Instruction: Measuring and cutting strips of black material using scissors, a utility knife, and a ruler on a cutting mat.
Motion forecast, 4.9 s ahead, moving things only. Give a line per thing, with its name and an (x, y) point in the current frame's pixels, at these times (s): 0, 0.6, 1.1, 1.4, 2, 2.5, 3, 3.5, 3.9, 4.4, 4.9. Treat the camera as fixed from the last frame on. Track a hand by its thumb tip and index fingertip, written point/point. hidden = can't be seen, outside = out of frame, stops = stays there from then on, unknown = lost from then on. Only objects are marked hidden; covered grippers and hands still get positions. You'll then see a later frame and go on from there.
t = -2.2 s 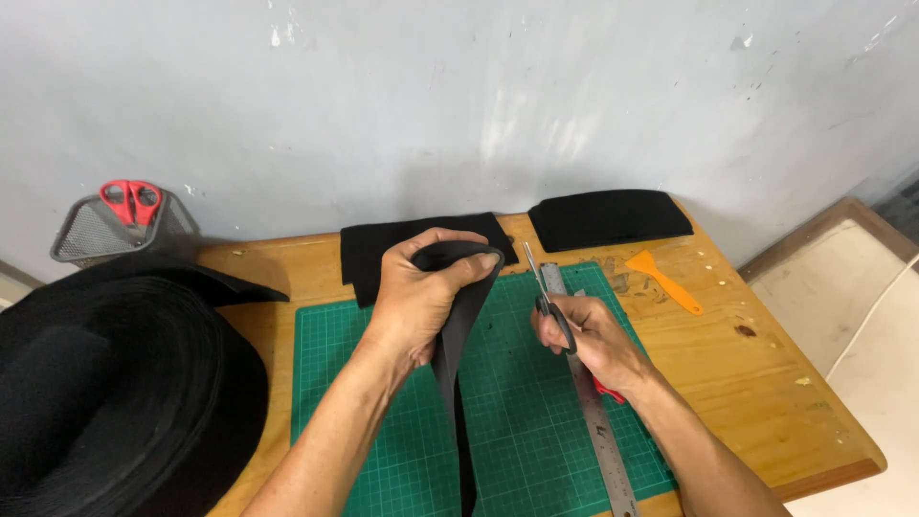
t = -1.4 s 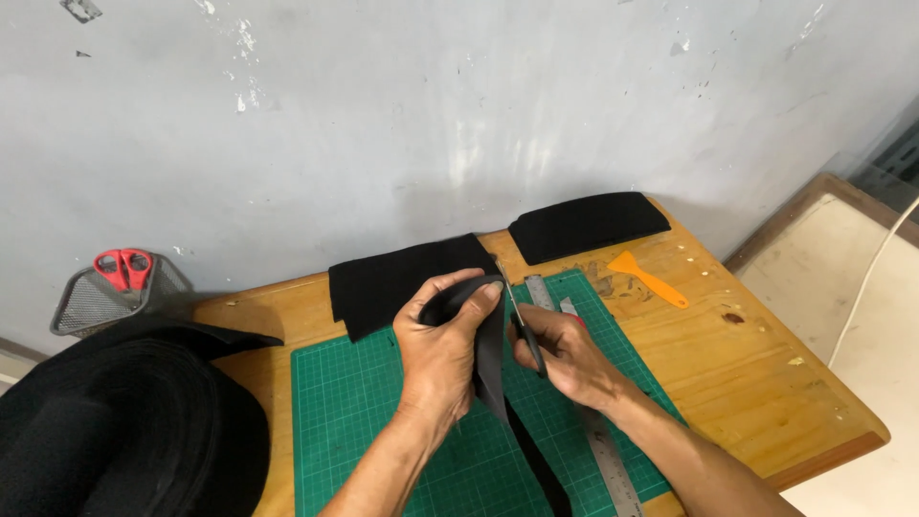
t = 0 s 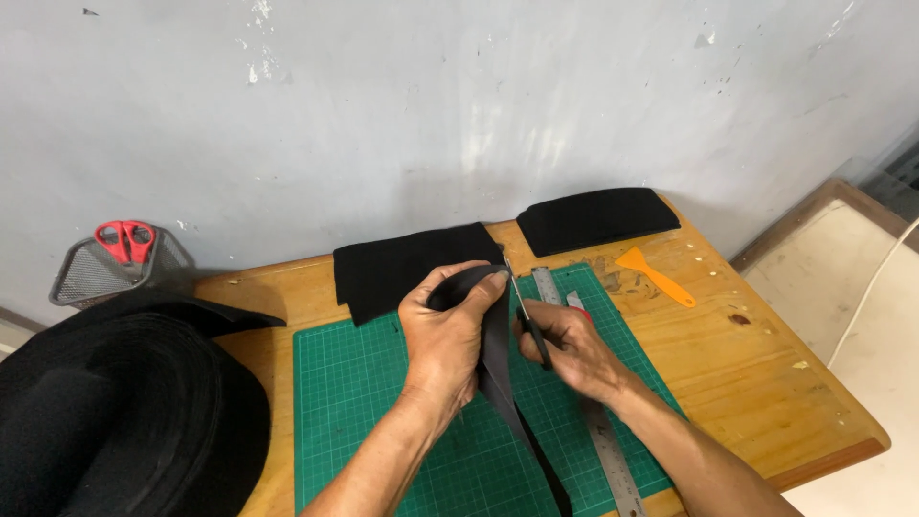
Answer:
black fabric strip: (495, 345) (497, 344) (500, 344) (500, 345) (500, 350) (486, 350) (438, 298) (394, 246) (447, 238) (468, 260) (457, 246)
black-handled scissors: (527, 319) (526, 319) (525, 319) (525, 318) (530, 318) (528, 314) (518, 343) (508, 370) stops
left hand: (514, 272)/(494, 262) (509, 273)/(491, 260) (509, 273)/(489, 261) (511, 274)/(490, 260) (515, 278)/(496, 263) (497, 269)/(480, 255) (393, 213)/(389, 216) (294, 190)/(289, 213) (352, 214)/(337, 211) (386, 255)/(371, 212) (373, 239)/(367, 221)
right hand: (510, 337)/(530, 359) (505, 338)/(526, 360) (505, 333)/(527, 357) (505, 337)/(527, 359) (509, 334)/(527, 359) (510, 336)/(535, 358) (496, 347)/(526, 340) (546, 367)/(503, 294) (548, 242)/(542, 233) (572, 225)/(564, 220) (556, 244)/(553, 239)

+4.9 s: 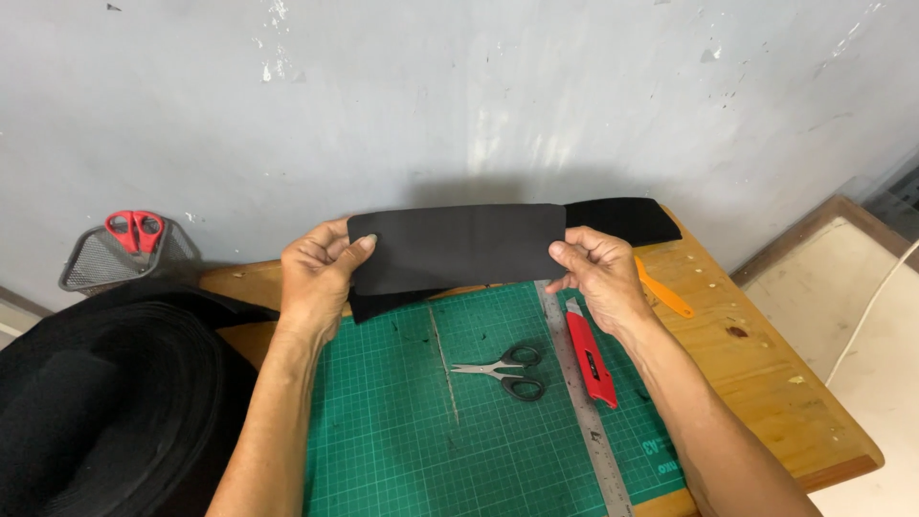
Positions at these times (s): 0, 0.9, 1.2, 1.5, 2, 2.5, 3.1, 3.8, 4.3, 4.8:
black fabric strip: (458, 247) (471, 231) (475, 233) (477, 236) (481, 248) (445, 252) (453, 280) (453, 288) (429, 270) (470, 251)
left hand: (376, 237)/(371, 219) (383, 249)/(362, 216) (390, 246)/(386, 231) (388, 252)/(388, 237) (392, 252)/(387, 238) (360, 246)/(356, 237) (416, 247)/(412, 236) (411, 248)/(408, 236) (385, 238)/(383, 224) (387, 256)/(373, 242)
right hand: (556, 249)/(553, 244) (562, 248)/(588, 215) (574, 240)/(579, 228) (575, 240)/(579, 228) (578, 234)/(579, 226) (575, 242)/(575, 233) (527, 259)/(499, 250) (508, 271)/(460, 283) (489, 282)/(440, 318) (558, 248)/(565, 244)

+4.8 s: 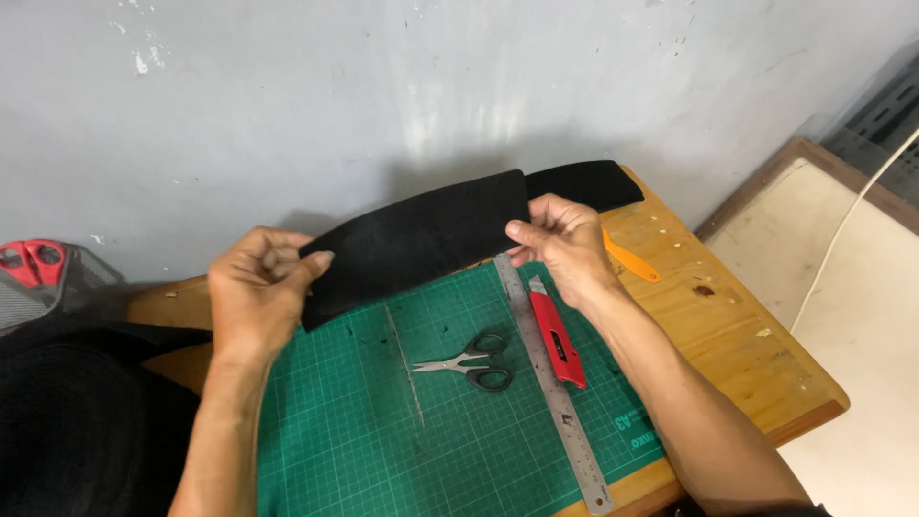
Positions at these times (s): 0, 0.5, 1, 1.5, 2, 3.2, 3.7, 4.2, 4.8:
black fabric strip: (416, 241) (555, 173) (551, 193) stops
red utility knife: (554, 333) (554, 333) (554, 333) (554, 333) (554, 333) (554, 333) (554, 333) (554, 333) (546, 303)
left hand: (323, 258)/(305, 244) (335, 273)/(315, 251) (341, 307)/(330, 278) (312, 298)/(324, 281) (313, 298)/(321, 279) (315, 297)/(321, 278) (315, 296)/(321, 276) (321, 294)/(315, 273) (434, 326)/(435, 314)
right hand: (510, 227)/(518, 222) (628, 166)/(634, 160) (525, 348)/(546, 323) (441, 286)/(418, 270) (366, 315)/(336, 325) (398, 336)/(402, 326) (414, 345)/(402, 317) (534, 366)/(544, 350) (576, 327)/(579, 306)

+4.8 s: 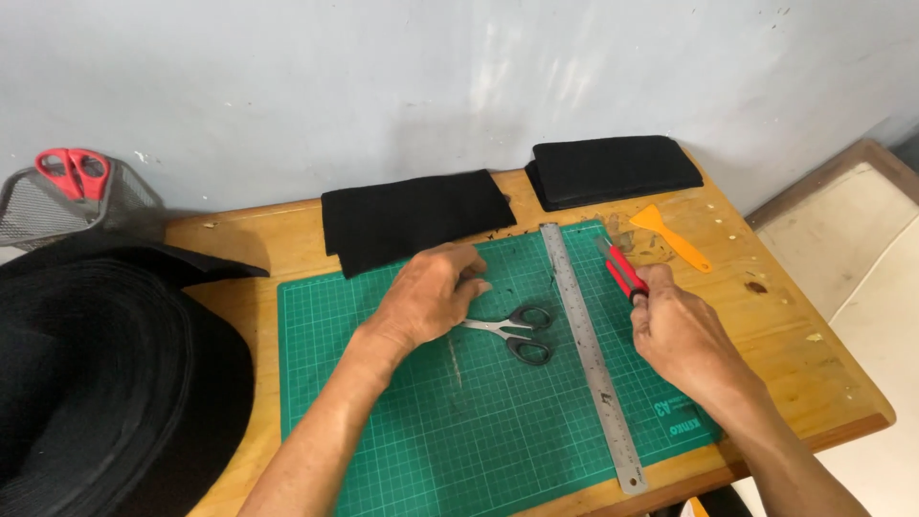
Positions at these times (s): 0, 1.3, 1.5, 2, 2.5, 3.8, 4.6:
black-handled scissors: (510, 330) (493, 335) (450, 332) (428, 309) (427, 292) (435, 287) (432, 257)
red utility knife: (629, 279) (447, 296) (406, 291) (379, 280) (377, 272) (389, 273) (400, 264)
steel ruler: (589, 350) (589, 350) (589, 350) (589, 350) (589, 350) (681, 316) (495, 315)
left hand: (483, 290)/(484, 278) (464, 342)/(464, 316) (418, 346)/(418, 319) (397, 327)/(397, 300) (393, 314)/(393, 291) (405, 310)/(394, 283) (429, 282)/(422, 250)
right hand: (632, 308)/(634, 288) (520, 333)/(508, 282) (535, 312)/(545, 281) (495, 306)/(541, 252) (517, 304)/(565, 255) (698, 366)/(699, 373) (485, 362)/(497, 361)

